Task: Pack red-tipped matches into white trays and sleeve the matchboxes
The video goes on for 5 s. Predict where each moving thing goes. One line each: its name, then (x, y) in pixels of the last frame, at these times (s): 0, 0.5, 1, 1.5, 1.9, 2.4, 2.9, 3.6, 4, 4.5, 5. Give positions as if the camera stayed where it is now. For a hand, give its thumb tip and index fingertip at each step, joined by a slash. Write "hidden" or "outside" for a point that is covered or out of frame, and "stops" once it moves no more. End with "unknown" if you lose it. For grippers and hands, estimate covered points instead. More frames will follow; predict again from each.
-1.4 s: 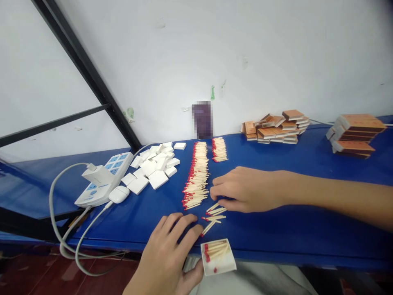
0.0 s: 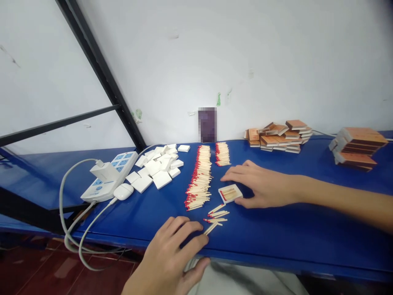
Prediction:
white matchbox tray: (230, 193) (230, 193) (229, 192) (228, 192) (228, 192) (228, 192) (227, 192) (225, 225) (220, 248) (218, 251) (216, 254)
single red-tipped match: hidden hidden (214, 212) (232, 175) (238, 177) (233, 174) (226, 191) hidden hidden hidden hidden
left hand: (204, 252)/(210, 241) (209, 237)/(211, 231) (209, 227)/(210, 225) (209, 228)/(210, 224) (211, 227)/(211, 224) (211, 227)/(213, 216) (210, 226)/(213, 218) (214, 246)/(210, 213) (213, 258)/(211, 236) (210, 259)/(208, 237) (200, 259)/(211, 234)
right hand: (237, 200)/(225, 186) (222, 206)/(224, 206) (221, 212)/(224, 215) (234, 178)/(239, 180) (239, 177)/(243, 181) (239, 181)/(231, 186) (232, 189)/(226, 189) (234, 238)/(238, 221) (226, 260)/(229, 237) (229, 220)/(228, 214) (228, 215)/(229, 212)

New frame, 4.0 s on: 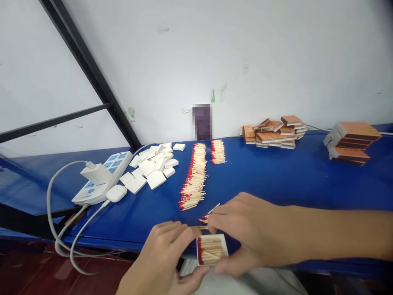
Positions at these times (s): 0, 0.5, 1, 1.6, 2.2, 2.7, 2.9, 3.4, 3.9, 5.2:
white matchbox tray: (212, 249) (210, 253) (208, 255) (209, 254) (210, 256) (211, 252) (211, 255) (212, 250) (211, 246) (211, 259)
small bunch of red-tipped matches: (208, 217) (210, 219) (211, 215) (211, 216) (211, 217) (210, 217) (208, 220) (204, 218) (204, 218) (217, 229)
left hand: (205, 260)/(203, 237) (202, 261)/(200, 238) (193, 261)/(203, 236) (195, 259)/(202, 233) (194, 263)/(203, 236) (206, 268)/(200, 240) (208, 273)/(200, 241) (207, 263)/(202, 238) (207, 258)/(202, 237) (202, 269)/(203, 243)
right hand: (217, 263)/(222, 238) (222, 221)/(221, 214) (221, 215)/(222, 212) (230, 219)/(220, 214) (228, 218)/(218, 212) (219, 226)/(215, 212) (213, 234)/(207, 217) (211, 221)/(203, 222) (215, 215)/(205, 218) (223, 243)/(229, 233)

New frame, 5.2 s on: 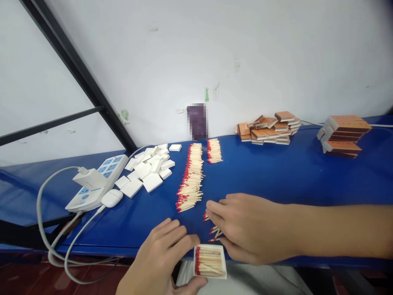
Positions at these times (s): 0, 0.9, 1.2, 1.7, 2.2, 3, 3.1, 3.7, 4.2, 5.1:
white matchbox tray: (209, 261) (210, 242) (210, 242) (208, 238) (207, 232) (207, 235) (208, 234) (204, 236) (205, 234) (205, 237)
small bunch of red-tipped matches: (214, 230) (216, 217) (222, 212) (226, 209) (228, 208) (225, 210) (223, 210) (205, 233) (203, 233) (202, 231)
left hand: (201, 272)/(200, 246) (206, 252)/(201, 232) (207, 253)/(201, 232) (203, 247)/(199, 225) (201, 242)/(199, 220) (201, 244)/(199, 224) (200, 244)/(198, 224) (201, 243)/(198, 230) (201, 244)/(198, 230) (201, 248)/(203, 235)
right hand: (220, 244)/(227, 234) (223, 216)/(224, 217) (227, 213)/(230, 211) (234, 217)/(237, 212) (236, 216)/(240, 211) (235, 216)/(237, 210) (233, 215)/(234, 210) (208, 239)/(214, 238) (210, 236)/(215, 241) (221, 238)/(213, 250)

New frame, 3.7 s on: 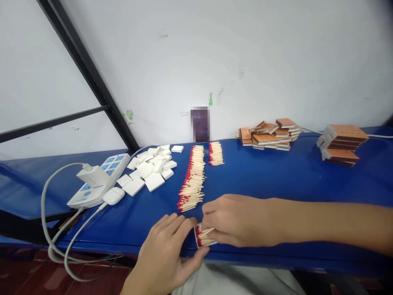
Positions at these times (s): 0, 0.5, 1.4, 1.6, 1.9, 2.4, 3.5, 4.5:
left hand: (203, 243)/(200, 229) (203, 243)/(200, 229) (203, 247)/(206, 234) (200, 244)/(205, 239) (201, 240)/(204, 228) (201, 242)/(203, 233) (200, 240)/(204, 230) (181, 218)/(177, 225)
right hand: (211, 238)/(216, 238) (213, 236)/(217, 240) (224, 237)/(215, 249) (214, 227)/(206, 239) (219, 230)/(209, 242) (214, 228)/(211, 235) (215, 239)/(217, 242) (209, 239)/(192, 198)

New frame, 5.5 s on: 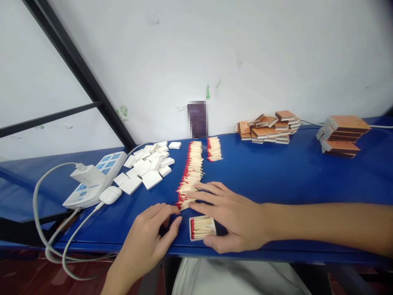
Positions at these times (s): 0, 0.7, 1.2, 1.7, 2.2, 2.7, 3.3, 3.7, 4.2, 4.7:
white matchbox tray: (202, 228) (202, 228) (202, 228) (204, 227) (203, 233) (206, 230) (210, 228) stops
few red-tipped matches: (187, 207) (189, 212) (192, 213) (193, 216) (192, 219) (191, 217) stops
left hand: (179, 218)/(181, 219) (178, 218)/(182, 205) (179, 219)/(188, 216) (179, 220)/(188, 217) (181, 222)/(187, 221) (181, 220)/(186, 218) (180, 219)/(181, 215) (177, 217)/(178, 216) (178, 218)/(178, 220) (178, 217)/(179, 222)
right hand: (206, 246)/(189, 210) (210, 246)/(188, 220) (209, 240)/(205, 218) (211, 242)/(201, 217) (211, 244)/(203, 228) (214, 240)/(205, 226) (219, 241)/(212, 224) (214, 246)/(195, 220) (214, 244)/(196, 223) (213, 245)/(196, 225)

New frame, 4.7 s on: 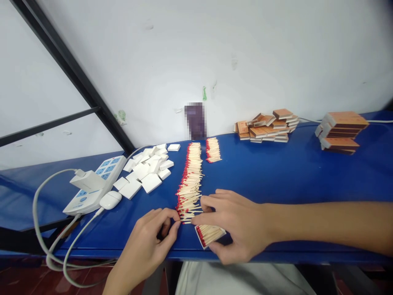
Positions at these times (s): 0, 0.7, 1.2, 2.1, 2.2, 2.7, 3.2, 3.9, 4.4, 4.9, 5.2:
left hand: (177, 221)/(179, 225) (178, 223)/(178, 230) (178, 226)/(180, 225) (179, 227)/(183, 230) (178, 226)/(182, 229) (178, 225)/(181, 218) (179, 227)/(184, 223) (179, 230)/(190, 229) (181, 228)/(186, 225) (182, 227)/(185, 225) (179, 226)/(182, 214)
right hand: (213, 248)/(196, 228) (211, 251)/(192, 229) (210, 249)/(195, 227) (210, 246)/(195, 224) (210, 245)/(195, 224) (209, 243)/(196, 223) (208, 244)/(199, 227) (209, 243)/(198, 225) (208, 243)/(200, 226) (209, 244)/(196, 222) (208, 248)/(193, 219)

